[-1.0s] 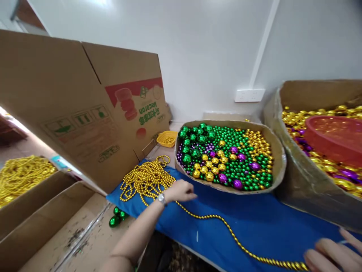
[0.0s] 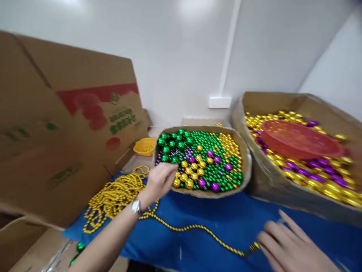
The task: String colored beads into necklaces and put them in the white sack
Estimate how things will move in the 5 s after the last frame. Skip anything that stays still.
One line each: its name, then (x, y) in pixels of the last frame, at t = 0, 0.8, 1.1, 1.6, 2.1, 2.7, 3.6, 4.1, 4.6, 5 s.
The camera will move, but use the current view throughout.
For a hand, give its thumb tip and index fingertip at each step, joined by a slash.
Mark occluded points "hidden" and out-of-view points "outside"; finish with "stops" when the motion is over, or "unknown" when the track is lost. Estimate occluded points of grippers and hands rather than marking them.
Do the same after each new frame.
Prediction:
long gold bead chain: (118, 196) (154, 206) (147, 200) (146, 200) (142, 200) (141, 199) (139, 199) (145, 192) (137, 196) (137, 200)
short gold bead strand: hidden (237, 238) (237, 267) (233, 267) (232, 268) (232, 267) (250, 230) (317, 227) (345, 248) (345, 248)
pink thread snips: hidden outside outside outside outside outside outside outside (343, 271) (230, 220)
left hand: (173, 171)/(176, 166) (190, 229)/(190, 228) (187, 254)/(191, 253) (187, 257)/(187, 258) (178, 251)/(180, 252) (179, 253)/(182, 256) (191, 225)/(186, 227) (172, 206)/(170, 206) (183, 206)/(181, 211) (182, 206)/(180, 212)

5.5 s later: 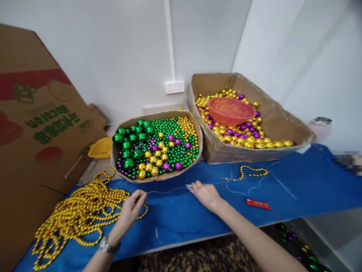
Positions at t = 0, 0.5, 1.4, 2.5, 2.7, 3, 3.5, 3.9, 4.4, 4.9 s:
short gold bead strand: (252, 171) (252, 171) (252, 171) (252, 171) (252, 171) (252, 171) (252, 171) (252, 171) (252, 171) (265, 185)
pink thread snips: (192, 188) (211, 187) outside outside outside outside outside outside outside (354, 227)
left hand: (146, 194)/(146, 199) (158, 191)/(159, 187) (291, 186)/(285, 189) (361, 235)/(348, 233) outside/(361, 239) outside outside outside outside outside/(360, 155)
right hand: (193, 192)/(195, 187) (212, 187)/(211, 182) outside outside outside outside outside outside outside (353, 233)/(345, 223)

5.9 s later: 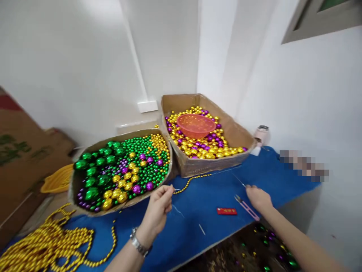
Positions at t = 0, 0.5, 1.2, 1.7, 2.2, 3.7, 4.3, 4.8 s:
short gold bead strand: (191, 181) (179, 189) stops
long beading needle: (240, 181) (236, 187) (144, 219) (144, 221) (144, 223) (171, 183) (165, 186) (154, 196)
left hand: (174, 187)/(173, 193) (149, 205)/(153, 214) (139, 217)/(142, 226) (140, 218)/(143, 225) (139, 218)/(143, 225) (134, 203)/(141, 198) (158, 181)/(162, 180) (140, 181)/(144, 179)
right hand: (243, 191)/(246, 188) (235, 182)/(231, 181) (153, 227)/(150, 222) (153, 228)/(149, 226) (152, 230)/(148, 230) (179, 185)/(177, 183) (174, 198)/(170, 195) (170, 206)/(165, 204)

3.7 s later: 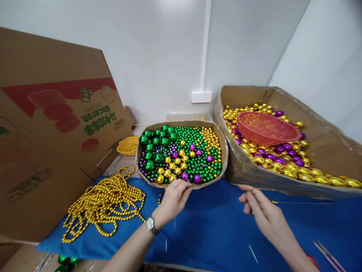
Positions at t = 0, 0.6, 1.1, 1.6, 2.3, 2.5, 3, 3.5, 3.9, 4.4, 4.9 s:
long beading needle: (240, 187) (230, 187) (216, 192) (213, 194) (213, 196) (214, 196) (220, 191) (211, 194) (212, 196) (211, 198) (209, 199)
small green bead: hidden hidden (201, 173) (199, 175) (199, 179) (205, 183) (226, 200) (220, 203) (221, 205) (218, 205) (216, 207)
large gold bead: hidden hidden hidden hidden hidden hidden (194, 159) (192, 174) (193, 176) (200, 186) (198, 186)
left hand: (191, 189)/(197, 187) (207, 175)/(211, 175) (200, 170)/(202, 169) (197, 172)/(199, 170) (203, 180)/(201, 178) (205, 177)/(202, 174) (197, 160)/(197, 156) (188, 169)/(194, 166) (193, 172)/(196, 167) (202, 188)/(203, 177) (199, 183)/(198, 182)
right hand: (248, 193)/(240, 188) (237, 204)/(228, 198) (230, 210)/(222, 204) (230, 212)/(220, 206) (231, 214)/(222, 209) (230, 212)/(220, 207) (234, 210)/(225, 204) (230, 213)/(221, 206) (231, 215)/(222, 208) (227, 215)/(218, 207) (223, 215)/(216, 214)

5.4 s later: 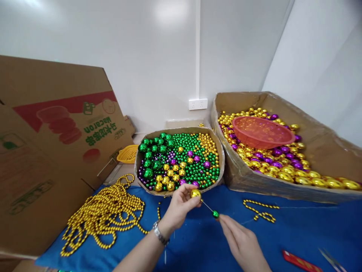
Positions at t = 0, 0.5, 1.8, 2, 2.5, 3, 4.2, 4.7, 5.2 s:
long beading needle: (208, 207) (210, 210) (201, 210) (204, 207) (201, 208) (196, 206) (206, 216) (196, 211) (198, 209)
small green bead: (215, 214) (217, 217) (211, 218) (214, 218) (212, 219) (208, 220) (212, 220) (219, 224) (227, 229)
large gold bead: (196, 195) (197, 199) (203, 211) (206, 209) (203, 211) (199, 211) (206, 216) (222, 232) (225, 235)
small purple bead: hidden hidden hidden hidden hidden (178, 190) (200, 210) hidden hidden
left hand: (199, 197)/(196, 190) (201, 206)/(199, 191) (205, 222)/(203, 201) (175, 192)/(177, 187) (152, 188)/(156, 186) (177, 187)/(179, 185) (199, 207)/(199, 206) (166, 222)/(167, 208) outside
right hand: (224, 223)/(215, 216) (225, 226)/(215, 217) (217, 223)/(210, 219) (220, 225)/(212, 219) (218, 226)/(211, 220) (216, 228)/(208, 224) (219, 221)/(214, 221) (208, 229)/(203, 223) (205, 236)/(201, 223)

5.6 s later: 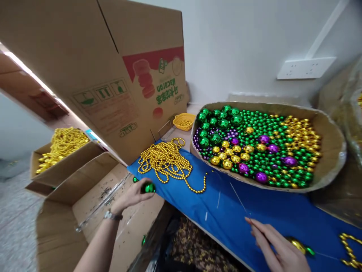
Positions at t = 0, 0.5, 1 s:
long beading needle: (239, 199) (239, 211) (241, 207)
large green bead: (149, 188) (217, 181) (218, 179)
left hand: (154, 197)/(154, 187) (218, 184)/(217, 172) (224, 189)/(219, 169)
right hand: (255, 233)/(246, 220) (265, 249)/(251, 231) (270, 246)/(256, 229)

